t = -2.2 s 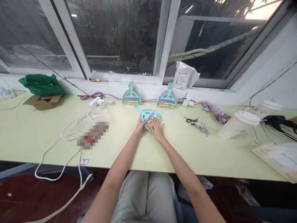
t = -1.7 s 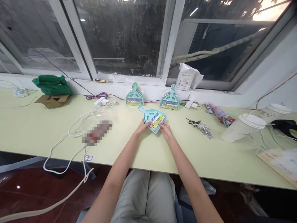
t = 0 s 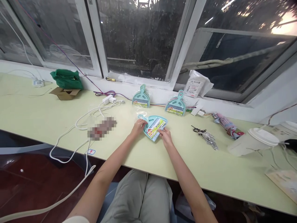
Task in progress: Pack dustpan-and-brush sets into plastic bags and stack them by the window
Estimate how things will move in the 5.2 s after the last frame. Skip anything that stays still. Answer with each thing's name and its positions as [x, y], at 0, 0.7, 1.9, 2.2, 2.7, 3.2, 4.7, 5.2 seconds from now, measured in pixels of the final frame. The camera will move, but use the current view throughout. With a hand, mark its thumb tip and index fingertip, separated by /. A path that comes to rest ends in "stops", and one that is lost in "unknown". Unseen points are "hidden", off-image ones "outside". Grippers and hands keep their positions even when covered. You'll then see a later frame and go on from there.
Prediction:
blue dustpan-and-brush set: [154, 126] [157, 123] [158, 120] [158, 120] [158, 121] [159, 120] [151, 123] [153, 125]
colorful label card: [157, 129] [160, 126] [161, 125] [160, 125] [160, 125] [161, 124] [151, 125] [153, 129]
clear plastic bag: [142, 116] [135, 111] [146, 113] [146, 113] [148, 113] [151, 114] [153, 124] [155, 127]
left hand: [147, 125]/[147, 125] [137, 117]/[133, 114] [153, 125]/[151, 119] [153, 125]/[151, 119] [156, 129]/[152, 120] [156, 126]/[155, 122] [145, 123]/[146, 121] [148, 131]/[149, 127]
right hand: [157, 129]/[159, 127] [161, 127]/[162, 125] [162, 126]/[163, 124] [160, 126]/[161, 124] [162, 125]/[162, 125] [163, 125]/[163, 125] [164, 128]/[161, 128] [163, 128]/[162, 128]

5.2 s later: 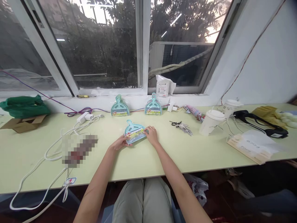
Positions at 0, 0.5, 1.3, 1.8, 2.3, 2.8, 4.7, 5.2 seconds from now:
blue dustpan-and-brush set: [135, 132] [140, 127] [146, 119] [153, 106] stops
colorful label card: [135, 135] [140, 130] [146, 124] [154, 111] stops
clear plastic bag: [135, 133] [140, 128] [146, 120] [153, 107] stops
light blue dustpan: [120, 108] [120, 108] [120, 108] [120, 108] [120, 108] [120, 108] [127, 118] [134, 124]
small blue brush: [120, 109] [120, 109] [120, 109] [120, 109] [120, 109] [120, 109] [128, 119] [135, 124]
colorful label card: [120, 114] [120, 114] [120, 114] [120, 114] [120, 114] [120, 114] [129, 125] [139, 129]
clear plastic bag: [120, 110] [120, 110] [120, 110] [120, 110] [120, 110] [120, 110] [128, 120] [136, 126]
left hand: [131, 138]/[132, 134] [138, 138]/[134, 126] [138, 126]/[138, 125] [148, 112]/[144, 107] unknown
right hand: [145, 132]/[144, 131] [149, 129]/[150, 126] [154, 125]/[154, 120] unknown

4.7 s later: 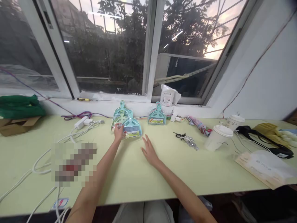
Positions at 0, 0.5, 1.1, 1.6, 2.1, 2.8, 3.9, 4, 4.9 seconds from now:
light blue dustpan: [131, 126] [140, 134] [149, 135] [154, 135] [152, 136] [150, 136] [146, 139] [151, 140] [149, 137]
small blue brush: [131, 128] [140, 135] [149, 136] [155, 136] [152, 136] [150, 136] [147, 139] [152, 141] [150, 138]
colorful label card: [132, 134] [143, 140] [152, 141] [157, 141] [155, 140] [153, 139] [151, 142] [156, 144] [153, 142]
clear plastic bag: [131, 128] [140, 136] [149, 137] [155, 137] [151, 138] [149, 137] [139, 139] [123, 133] [111, 133]
bagged green dustpan set: [119, 121] [119, 121] [119, 121] [123, 135] [121, 117] [123, 112] stops
left hand: [124, 125]/[121, 123] [130, 136]/[128, 133] [145, 140]/[139, 135] [117, 140]/[112, 139] [115, 122]/[113, 121] [126, 121]/[125, 119] [133, 134]/[132, 132] [110, 134]/[106, 132] [132, 140]/[129, 134]
right hand: [142, 147]/[142, 138] [150, 146]/[147, 147] [154, 143]/[156, 140] [159, 141]/[161, 139] [157, 139]/[159, 137] [156, 137]/[158, 136] [154, 142]/[156, 139] stops

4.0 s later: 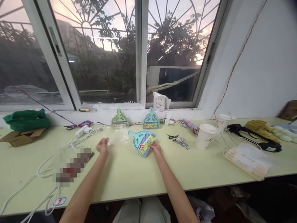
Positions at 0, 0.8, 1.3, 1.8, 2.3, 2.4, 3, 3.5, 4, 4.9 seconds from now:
light blue dustpan: [143, 142] [141, 140] [143, 139] [134, 140] [142, 140] [144, 141] [124, 147] [131, 150] [150, 153] [137, 145]
small blue brush: [144, 142] [142, 140] [144, 139] [134, 143] [141, 144] [143, 144] [156, 152] [155, 152] [148, 155] [139, 144]
colorful label card: [147, 145] [145, 143] [146, 143] [147, 142] [176, 138] stops
clear plastic bag: [118, 138] [107, 137] [94, 138] [91, 136] stops
left hand: [106, 138]/[103, 137] [126, 143]/[124, 138] [103, 143]/[103, 141] [126, 140]/[125, 138] [135, 144]/[135, 138] [138, 145]/[139, 140] [114, 143]/[114, 145] [122, 146]/[122, 149] [136, 151]/[138, 149] unknown
right hand: [148, 143]/[150, 142] [146, 144]/[149, 142] [147, 143]/[150, 142] [150, 140]/[151, 142] [145, 141]/[145, 139] [145, 141]/[144, 141] [158, 144]/[158, 145] [152, 145]/[153, 145] [144, 149]/[144, 149] [140, 136]/[140, 134]

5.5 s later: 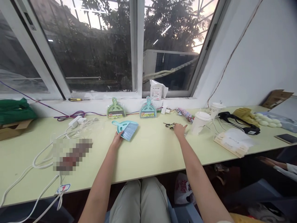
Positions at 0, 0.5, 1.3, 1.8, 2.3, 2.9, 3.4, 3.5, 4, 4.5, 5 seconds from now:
light blue dustpan: [127, 129] [130, 132] [131, 131] [131, 132] [133, 132] [134, 133] [133, 130] [133, 130] [136, 129] [135, 131] [136, 135]
small blue brush: [128, 130] [129, 133] [130, 135] [131, 134] [132, 134] [134, 134] [133, 131] [134, 131] [137, 129] [136, 132] [136, 136]
colorful label card: [175, 126] [129, 136] [136, 132] [136, 136] [140, 137] [137, 137] [136, 134] [136, 134] [140, 132] [139, 134] [139, 135]
clear plastic bag: [84, 126] [84, 126] [84, 126] [84, 126] [84, 126] [84, 126] [84, 126] [84, 126] [96, 127] [100, 130] [111, 130]
left hand: [124, 131]/[122, 129] [126, 132]/[126, 130] [128, 133]/[127, 130] [129, 134]/[128, 130] unknown
right hand: [176, 126]/[174, 125] [133, 138]/[127, 133] [136, 136]/[137, 133] [138, 137]/[137, 133] [141, 138]/[137, 132] [140, 136]/[143, 130] [137, 134]/[139, 133] [138, 134]/[140, 132] [140, 132]/[142, 131] [140, 134]/[141, 132] [140, 136]/[141, 134]

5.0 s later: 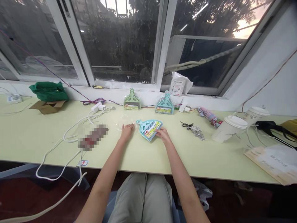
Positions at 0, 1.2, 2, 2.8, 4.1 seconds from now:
light blue dustpan: [149, 129] [143, 132] [143, 131] [147, 122] [151, 121]
small blue brush: [149, 129] [144, 133] [143, 132] [148, 122] [152, 123]
colorful label card: [153, 130] [148, 134] [147, 133] [150, 126] [153, 129]
clear plastic bag: [126, 120] [123, 120] [125, 120] [140, 117] [149, 120]
left hand: [134, 129]/[137, 127] [123, 127]/[124, 123] [128, 126]/[130, 128] [137, 121]/[143, 121] [147, 128]/[144, 122]
right hand: [154, 131]/[155, 129] [149, 132]/[150, 130] [148, 132]/[150, 129] [151, 127]/[153, 126] [159, 124]/[157, 125]

